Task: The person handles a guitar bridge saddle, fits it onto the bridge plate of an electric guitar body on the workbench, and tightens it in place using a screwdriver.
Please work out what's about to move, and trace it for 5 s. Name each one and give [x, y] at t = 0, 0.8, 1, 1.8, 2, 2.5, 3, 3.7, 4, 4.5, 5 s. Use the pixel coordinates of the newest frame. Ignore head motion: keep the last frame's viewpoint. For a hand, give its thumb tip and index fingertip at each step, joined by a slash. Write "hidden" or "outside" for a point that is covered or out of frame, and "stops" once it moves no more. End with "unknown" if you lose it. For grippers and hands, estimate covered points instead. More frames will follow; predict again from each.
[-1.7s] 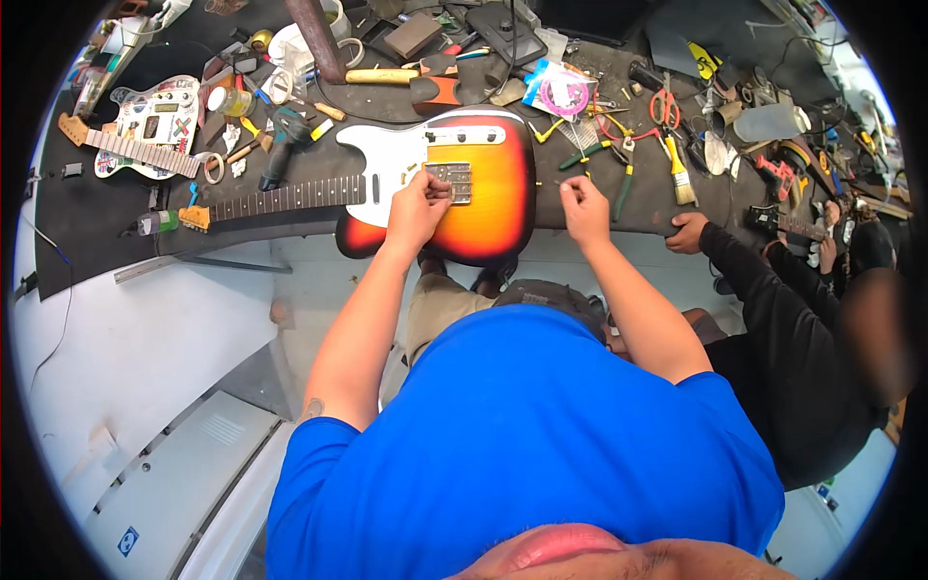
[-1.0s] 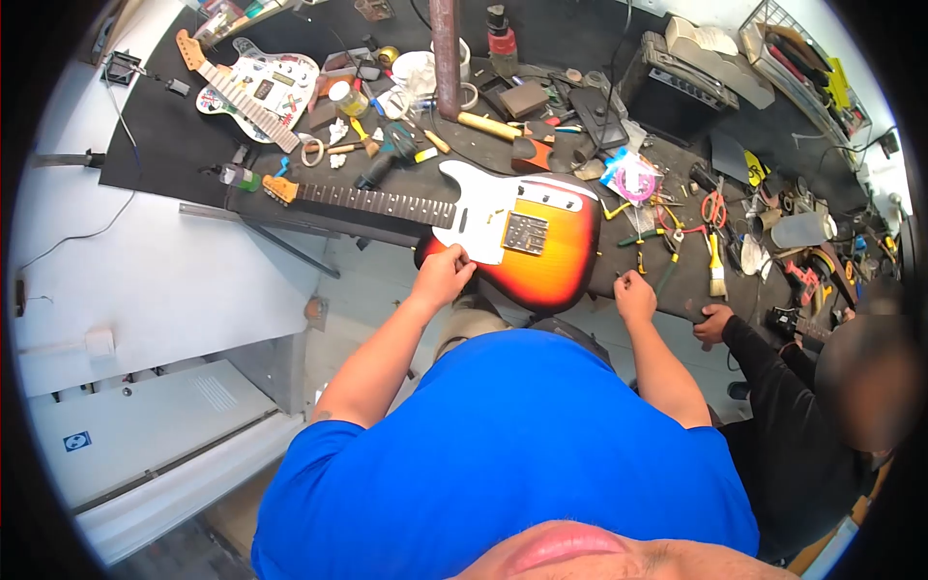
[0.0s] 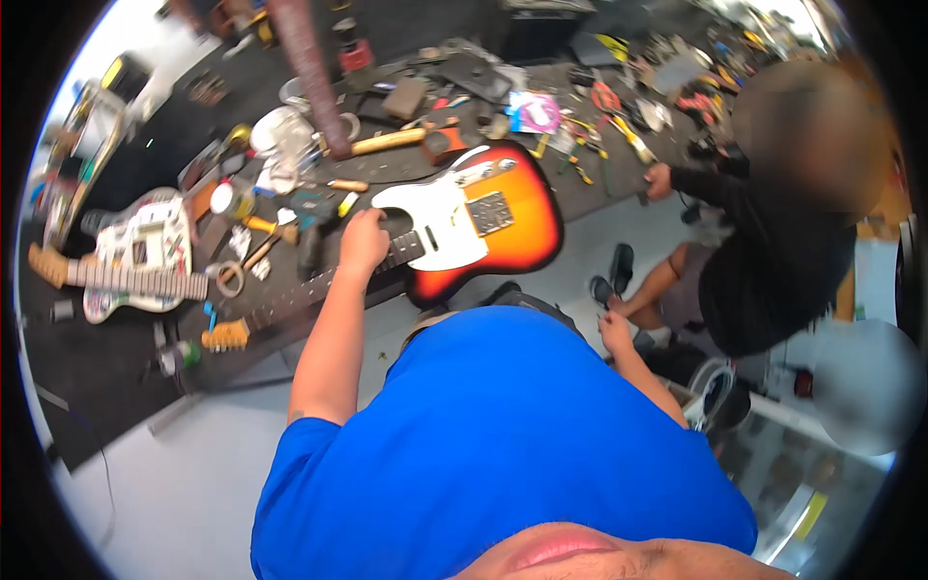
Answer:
small thin screwdriver: [598, 226] [596, 221] [596, 220] hidden hidden hidden hidden hidden hidden [573, 304] [574, 327]
teal and black cordless drill: [312, 217] [312, 217] [312, 217] [312, 217] [312, 217] [307, 216] [282, 180] stops
left hand: [379, 229]/[381, 218] [460, 266]/[455, 260] [485, 265]/[478, 261] [449, 311]/[442, 304] [379, 277]/[370, 271] [323, 241]/[294, 230] [295, 198]/[272, 193] [216, 277]/[209, 274] [194, 305]/[193, 304] [249, 272]/[244, 267] [322, 208]/[321, 204]
right hand: [600, 320]/[602, 323] [600, 267]/[600, 270] [594, 222]/[597, 227] [576, 199]/[582, 209] [581, 206]/[586, 213] [609, 313]/[612, 318] [591, 292]/[592, 294] [584, 316]/[587, 317] [581, 303]/[585, 305] [576, 309]/[579, 308] [576, 331]/[578, 334]

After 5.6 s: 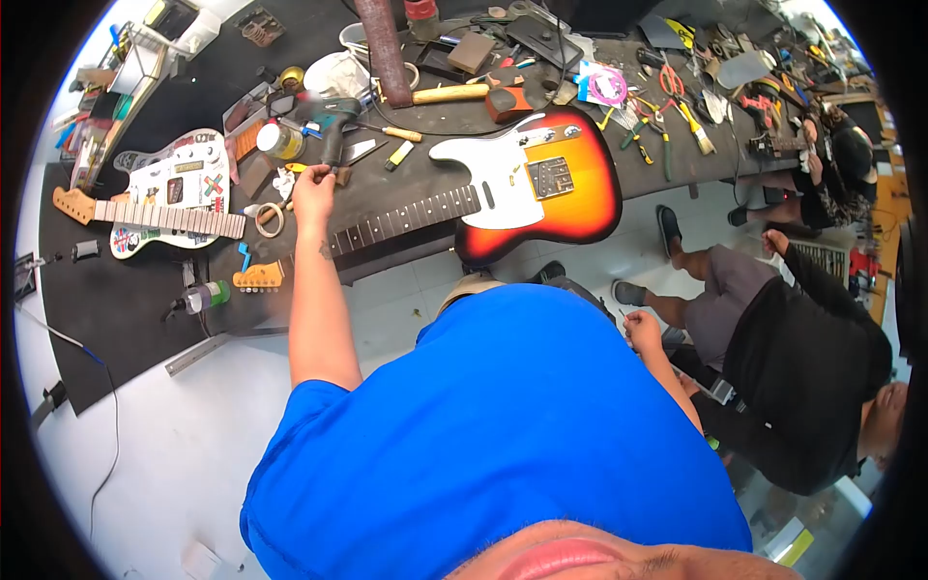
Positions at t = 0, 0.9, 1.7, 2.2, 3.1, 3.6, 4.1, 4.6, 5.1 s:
small thin screwdriver: [624, 313] [631, 267] [632, 306] [641, 238] [585, 170] stops
small metal bridge saddle: hidden hidden hidden [508, 179] [535, 181] stops
left hand: [330, 174]/[325, 169] [297, 177]/[307, 164] [506, 189]/[508, 181] [519, 177]/[519, 169] [538, 186]/[536, 179] [540, 187]/[539, 181] [538, 184]/[533, 178] stops
right hand: [622, 322]/[625, 319] [629, 272]/[630, 276] [629, 311]/[633, 315] [644, 246]/[646, 244] [598, 171]/[597, 164] stops

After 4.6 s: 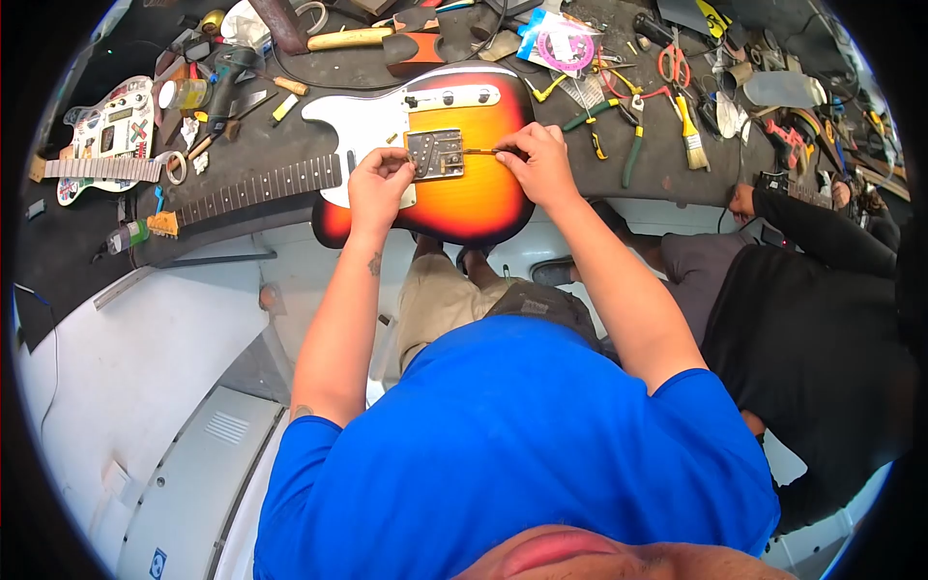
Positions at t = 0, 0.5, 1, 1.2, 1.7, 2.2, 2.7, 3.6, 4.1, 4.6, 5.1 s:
small metal bridge saddle: [406, 161] [408, 159] [425, 152] [432, 151] stops
left hand: [411, 164]/[408, 154] [412, 165]/[407, 153] [428, 161]/[419, 139] [433, 161]/[422, 138] [434, 160]/[430, 134] stops

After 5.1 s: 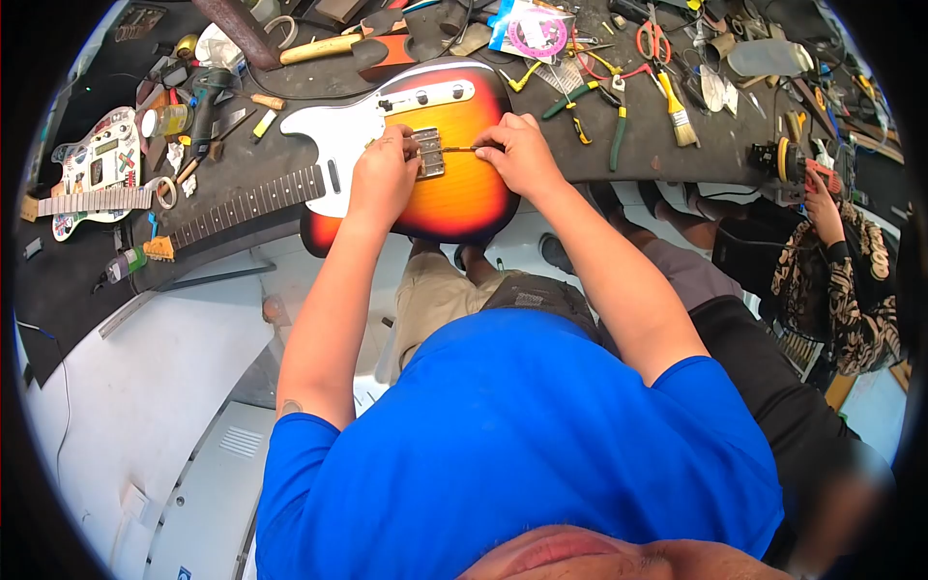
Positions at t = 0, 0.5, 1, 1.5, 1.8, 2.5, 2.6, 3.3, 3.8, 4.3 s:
left hand: [415, 160]/[407, 136] [413, 160]/[396, 141] [410, 161]/[394, 144] [401, 159]/[385, 145] [402, 163]/[388, 148] [410, 162]/[396, 148] [409, 162]/[398, 147] [410, 161]/[396, 145] [417, 156]/[396, 142] [401, 156]/[386, 142]

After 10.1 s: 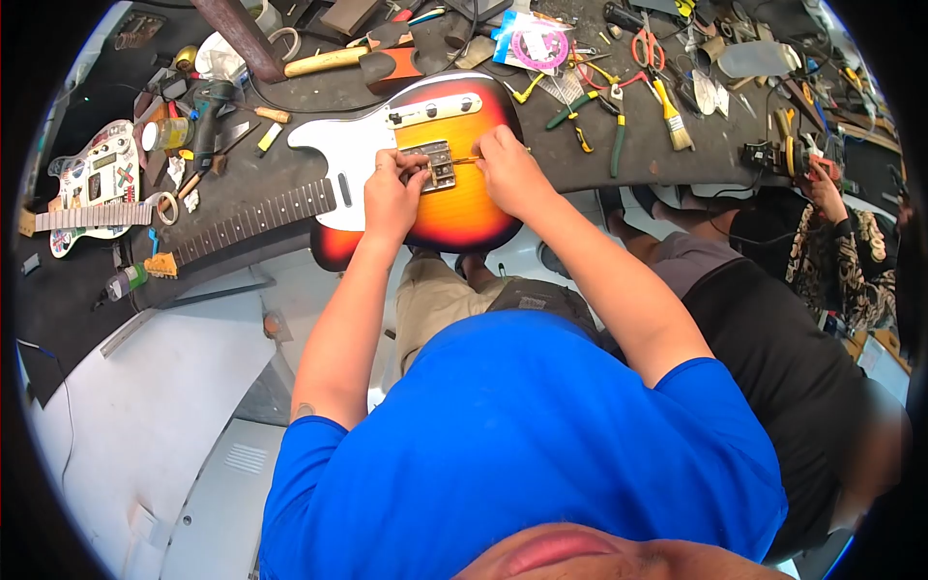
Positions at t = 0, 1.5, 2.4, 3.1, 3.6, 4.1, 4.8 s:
small thin screwdriver: [467, 161] [463, 159] [459, 159] [463, 159] [465, 161] [570, 124] [567, 157]
left hand: [424, 171]/[402, 162] [426, 171]/[408, 160] [423, 173]/[408, 161] [422, 172]/[406, 162] [421, 169]/[405, 159] [373, 210]/[364, 206] [272, 170]/[262, 167]
right hand: [478, 162]/[476, 151] [474, 163]/[476, 152] [467, 161]/[462, 143] [468, 161]/[464, 147] [471, 155]/[474, 148] [574, 134]/[576, 128] [563, 208]/[582, 195]

